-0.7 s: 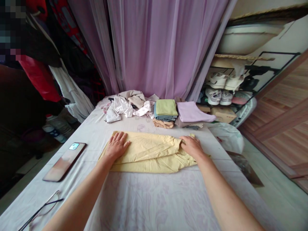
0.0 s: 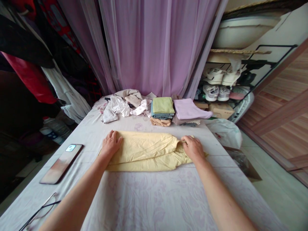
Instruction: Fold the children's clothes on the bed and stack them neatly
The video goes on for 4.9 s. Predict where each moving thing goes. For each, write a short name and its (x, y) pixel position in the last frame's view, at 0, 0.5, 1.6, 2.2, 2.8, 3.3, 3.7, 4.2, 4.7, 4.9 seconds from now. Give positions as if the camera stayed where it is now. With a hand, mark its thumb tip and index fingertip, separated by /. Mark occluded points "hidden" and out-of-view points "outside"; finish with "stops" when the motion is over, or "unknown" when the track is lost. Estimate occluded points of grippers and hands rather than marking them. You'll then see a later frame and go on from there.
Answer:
yellow sleeveless children's top: (146, 151) (145, 151) (141, 152) (142, 150) (141, 148) (146, 143) (144, 144) (137, 150) (136, 152) (132, 152)
left hand: (120, 137)/(117, 132) (114, 130)/(112, 132) (130, 141)/(127, 133) (121, 140)/(118, 134) (111, 148)/(109, 140) (153, 159)/(152, 148) (161, 166)/(159, 153) (133, 145)/(136, 140) (136, 146)/(134, 138) (126, 140)/(130, 134)
right hand: (185, 142)/(180, 141) (184, 145)/(179, 143) (144, 143)/(146, 135) (162, 143)/(165, 136) (167, 145)/(166, 139) (190, 159)/(188, 164) (184, 152)/(183, 151) (148, 153)/(146, 152) (153, 156)/(150, 149) (152, 160)/(150, 151)

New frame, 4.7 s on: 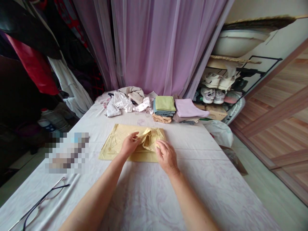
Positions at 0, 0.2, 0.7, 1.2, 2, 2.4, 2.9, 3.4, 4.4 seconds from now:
left hand: (140, 139)/(137, 132) (130, 133)/(134, 128) (141, 147)/(144, 142) (134, 150)/(125, 152) (133, 144)/(135, 141) (130, 147)/(135, 146) (136, 142)/(137, 144) (135, 146)/(134, 145) (142, 131)/(141, 127)
right hand: (156, 148)/(153, 142) (155, 151)/(153, 144) (153, 154)/(151, 146) (160, 145)/(156, 139) (151, 136)/(148, 132) (150, 137)/(148, 133) (151, 137)/(147, 133) (150, 139)/(148, 134) (156, 144)/(155, 143)

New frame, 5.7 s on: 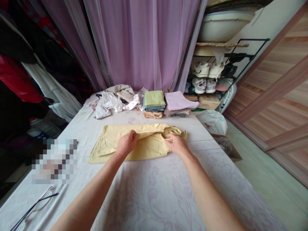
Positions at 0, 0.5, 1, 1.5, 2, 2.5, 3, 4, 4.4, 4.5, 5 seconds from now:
yellow sleeveless children's top: (141, 142) (142, 142) (139, 138) (138, 138) (136, 137) (139, 139) (136, 143) (140, 142) stops
left hand: (136, 136)/(135, 136) (138, 138)/(139, 135) (149, 154)/(152, 151) (149, 154)/(152, 151) (149, 156)/(152, 151) (136, 152)/(142, 147) (100, 147)/(111, 140) (120, 149)/(119, 137) (125, 133)/(122, 126) (125, 133)/(122, 126) (123, 149)/(124, 138)
right hand: (165, 141)/(165, 138) (169, 146)/(170, 148) (172, 153)/(168, 146) (172, 150)/(170, 151) (159, 149)/(157, 151) (161, 147)/(160, 146) (154, 141)/(151, 142) (159, 134)/(155, 132) (152, 134)/(152, 127) (152, 134)/(152, 127) (167, 135)/(164, 135)

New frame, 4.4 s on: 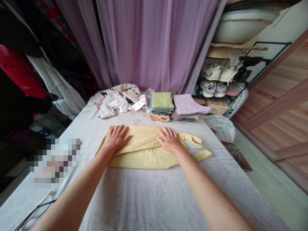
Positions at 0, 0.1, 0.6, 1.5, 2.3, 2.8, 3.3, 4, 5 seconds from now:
left hand: (131, 135)/(128, 127) (130, 135)/(128, 127) (129, 153)/(130, 140) (131, 156)/(132, 144) (173, 159)/(171, 146) (189, 170)/(189, 156) (189, 170)/(193, 165) (186, 165)/(189, 163) (181, 176)/(181, 158)
right hand: (158, 138)/(159, 130) (158, 138)/(159, 130) (176, 141)/(171, 140) (175, 149)/(173, 149) (189, 148)/(186, 149) (208, 151)/(209, 151) (209, 149)/(208, 147) (208, 151)/(206, 149) (209, 152)/(207, 150)

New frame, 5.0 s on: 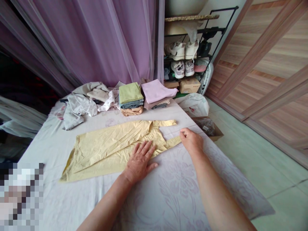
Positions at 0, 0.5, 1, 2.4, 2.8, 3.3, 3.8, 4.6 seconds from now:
left hand: (157, 165)/(156, 147) (163, 171)/(163, 152) (149, 150)/(152, 140) (148, 144)/(146, 144) (146, 143)/(146, 141) (145, 142)/(147, 140) (160, 160)/(161, 147) (166, 165)/(166, 150)
right hand: (181, 133)/(180, 132) (181, 132)/(180, 132) (181, 132)/(180, 131) (157, 152)/(159, 153) (159, 152)/(160, 153) (158, 152)/(161, 154) (159, 140)/(153, 135) (155, 126)/(153, 122)

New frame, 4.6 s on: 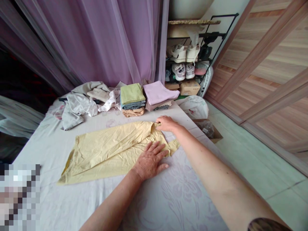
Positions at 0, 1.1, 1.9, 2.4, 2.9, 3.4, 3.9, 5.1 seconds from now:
yellow sleeveless children's top: (118, 150) (119, 149) (118, 150) (118, 151) (118, 149) (117, 150) (117, 149) (125, 148)
left hand: (169, 167)/(168, 152) (168, 168)/(169, 151) (168, 168)/(169, 153) (168, 168)/(169, 153) (148, 165)/(152, 155) (152, 168)/(156, 155) (150, 166)/(152, 153) (115, 138)/(118, 133)
right hand: (156, 128)/(155, 124) (156, 129)/(155, 130) (181, 138)/(183, 137) (173, 134)/(175, 130) (154, 143)/(154, 143) (159, 140)/(157, 143) (166, 155)/(162, 145) (142, 141)/(137, 140)

